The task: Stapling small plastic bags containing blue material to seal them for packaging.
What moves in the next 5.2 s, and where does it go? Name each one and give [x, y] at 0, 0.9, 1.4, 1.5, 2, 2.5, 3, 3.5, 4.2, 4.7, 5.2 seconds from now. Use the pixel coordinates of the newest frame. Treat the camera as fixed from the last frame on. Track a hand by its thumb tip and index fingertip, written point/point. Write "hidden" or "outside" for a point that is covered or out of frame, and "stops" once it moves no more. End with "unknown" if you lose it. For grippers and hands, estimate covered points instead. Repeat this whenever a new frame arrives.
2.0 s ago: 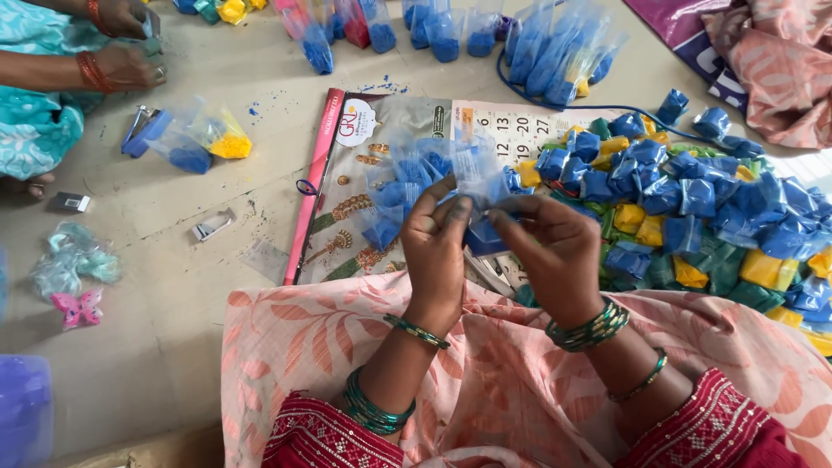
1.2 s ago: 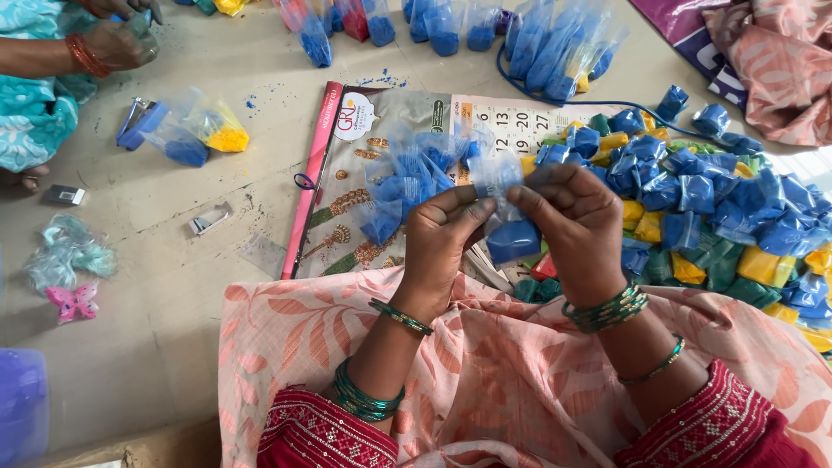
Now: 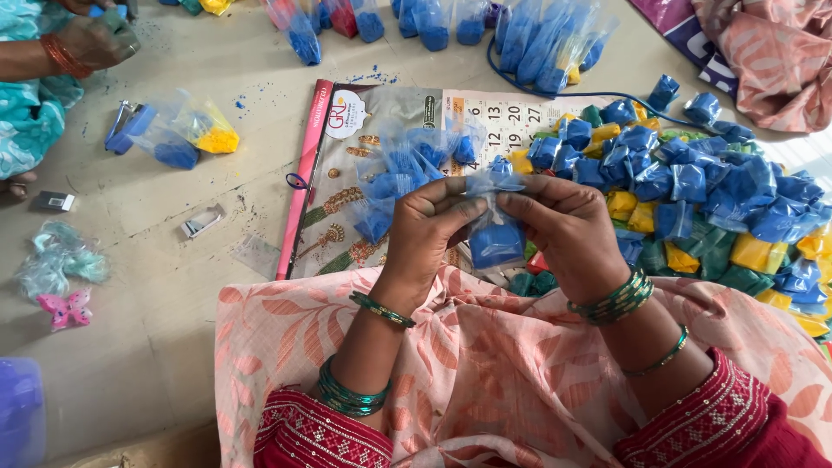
small plastic bag of blue powder: [495, 242] [495, 231] [504, 235] [498, 235] [488, 232] [493, 227] [495, 226] [487, 225] [488, 229] [489, 227] [474, 205]
left hand: [480, 201]/[485, 184] [488, 207]/[474, 183] [484, 208]/[483, 183] [483, 208]/[483, 188] [468, 199]/[476, 192] [472, 194]/[482, 180] [485, 198]/[485, 193] [470, 201]/[481, 192] [469, 204]/[472, 206] [484, 206]/[482, 201] [480, 207]/[478, 185]
right hand: [511, 199]/[503, 187] [527, 193]/[510, 192] [509, 198]/[507, 193] [505, 201]/[501, 197] [518, 198]/[501, 191] [510, 200]/[502, 189] [513, 199]/[507, 189] [509, 201]/[501, 188] [517, 219]/[495, 202] [504, 217]/[498, 207] [500, 196]/[495, 189]

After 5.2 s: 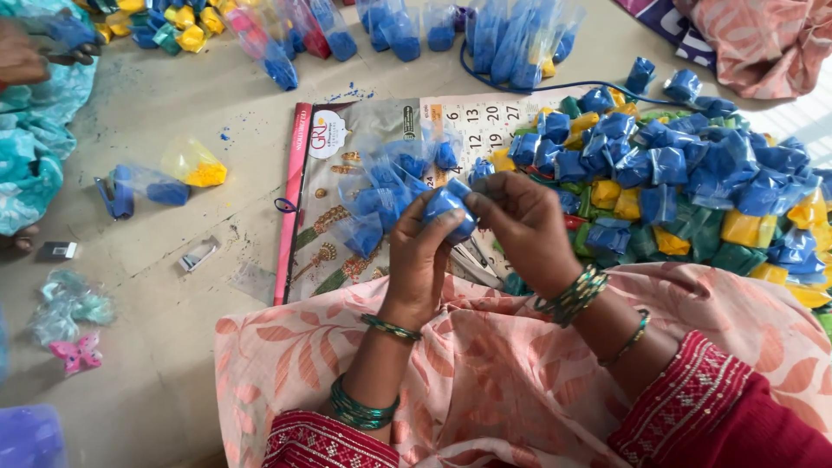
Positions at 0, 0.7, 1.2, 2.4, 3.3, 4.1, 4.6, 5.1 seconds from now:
small plastic bag of blue powder: [449, 212] [400, 218] [399, 224] [422, 234] hidden hidden hidden hidden
silver metal stapler: [474, 263] [474, 263] [470, 245] [482, 248] [475, 270] stops
small plastic bag of blue powder: [445, 155] [445, 155] [445, 155] [445, 155] [445, 155] [445, 155] [445, 155] [460, 207]
left hand: [453, 213]/[451, 192] [405, 199]/[410, 197] [411, 214]/[414, 214] [456, 258]/[439, 238] [394, 197]/[406, 205] [391, 192]/[402, 191] [381, 199]/[389, 196] [393, 206]/[401, 204]
right hand: [473, 200]/[468, 194] [461, 259]/[478, 233] [472, 257]/[459, 224] [469, 274]/[461, 242] [462, 250]/[473, 243] unknown

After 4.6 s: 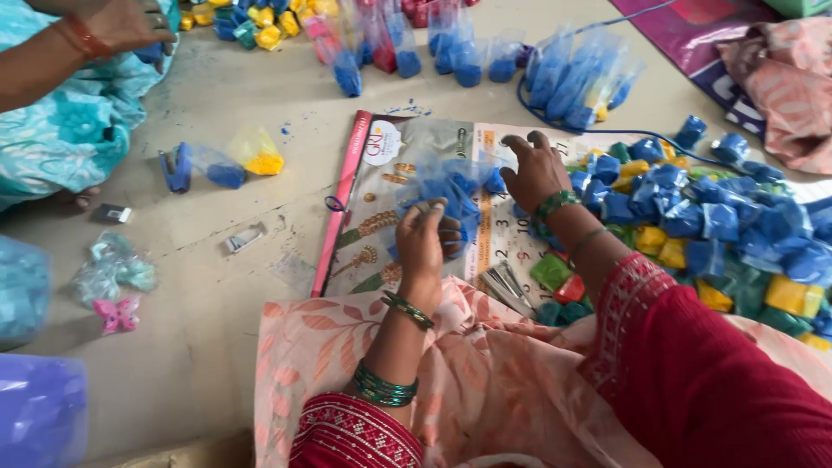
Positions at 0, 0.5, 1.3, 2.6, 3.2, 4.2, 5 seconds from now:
small plastic bag of blue powder: [494, 179] [508, 219] [519, 245] [539, 230] [534, 253] [563, 229] [540, 237]
left hand: [436, 205]/[444, 203] [446, 213]/[454, 211] [471, 226]/[477, 226] [509, 232]/[511, 226] [509, 234]/[519, 238] [549, 257]/[553, 244] [533, 266]/[536, 253]
right hand: [503, 176]/[503, 147] [521, 215]/[520, 216] [532, 233]/[536, 232] [563, 212]/[564, 209] [585, 254]/[579, 227] [612, 194]/[611, 182] [605, 225]/[598, 213]

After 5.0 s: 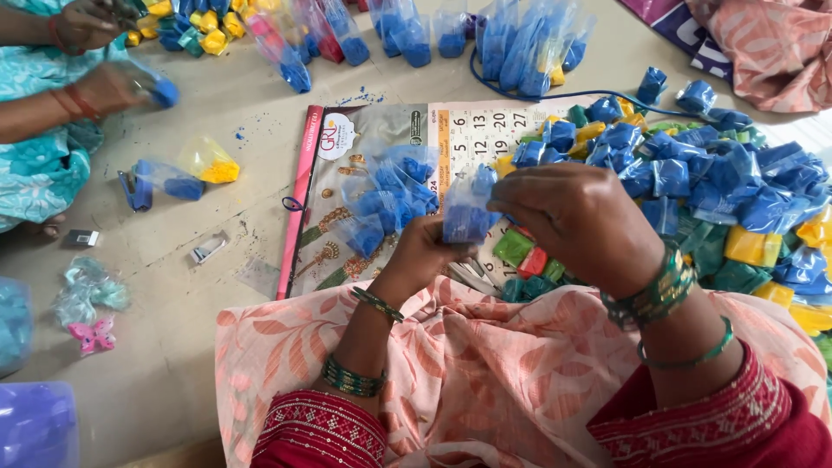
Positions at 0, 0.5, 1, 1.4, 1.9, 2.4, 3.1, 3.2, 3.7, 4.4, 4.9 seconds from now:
small plastic bag of blue powder: [465, 221] [448, 211] [446, 224] [457, 239] [464, 220] [453, 237] [444, 248] [446, 249] [445, 249] [450, 239] [489, 237]
left hand: [475, 249]/[477, 236] [467, 237]/[469, 222] [463, 256]/[468, 241] [474, 269]/[477, 252] [467, 252]/[467, 228] [449, 222]/[442, 211] [444, 221]/[432, 216] [444, 219]/[431, 216] [442, 213]/[432, 211] [435, 216]/[422, 206] [402, 215]/[393, 205]
right hand: [504, 206]/[498, 194] [481, 227]/[489, 194] [453, 244]/[463, 222] [465, 230]/[470, 216] [478, 219]/[482, 211] [465, 228]/[461, 215] [465, 226]/[461, 217] [465, 225]/[459, 214] [466, 215]/[463, 208] [463, 220]/[458, 208] [487, 223]/[494, 216]

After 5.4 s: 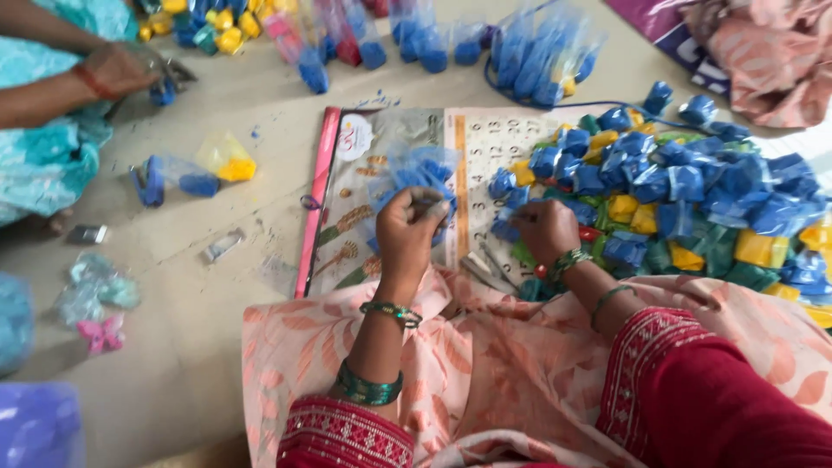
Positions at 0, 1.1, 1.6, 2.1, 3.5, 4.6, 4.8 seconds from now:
small plastic bag of blue powder: [507, 226] [478, 229] [487, 237] [490, 234] [488, 220] [492, 213] [491, 212]
left hand: [447, 206]/[442, 201] [487, 225]/[476, 196] [473, 194]/[474, 190] [478, 192]/[478, 190] [475, 184]/[481, 167] [465, 174]/[472, 159] [477, 186]/[480, 174]
right hand: [514, 214]/[520, 210] [500, 212]/[503, 201] [497, 198]/[489, 188] [499, 194]/[493, 186] [507, 182]/[496, 171] [499, 182]/[496, 178] [500, 180]/[496, 173]

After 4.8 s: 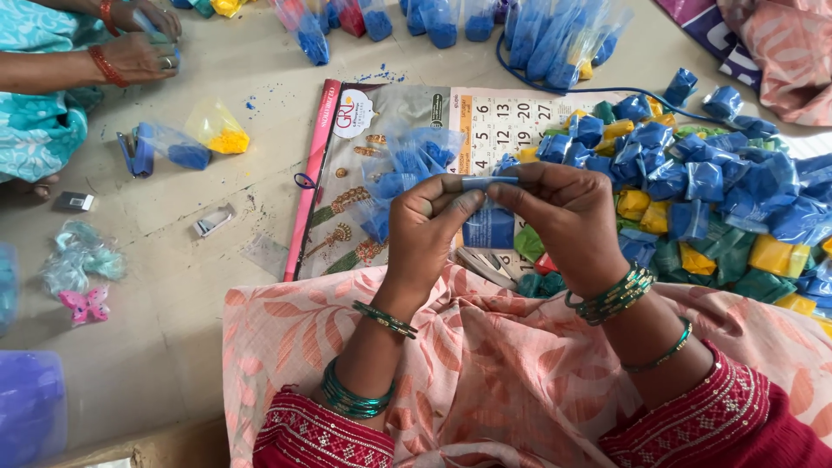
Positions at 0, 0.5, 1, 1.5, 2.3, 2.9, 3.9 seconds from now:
left hand: [475, 196]/[480, 183] [469, 192]/[475, 175] [470, 197]/[476, 183] [467, 196]/[477, 195] [473, 197]/[478, 192] [461, 198]/[472, 198] [477, 212]/[472, 197]
right hand: [500, 192]/[497, 183] [502, 195]/[494, 184] [502, 199]/[494, 186] [509, 203]/[494, 191] [496, 199]/[495, 184] [507, 208]/[494, 194] [499, 217]/[495, 188]

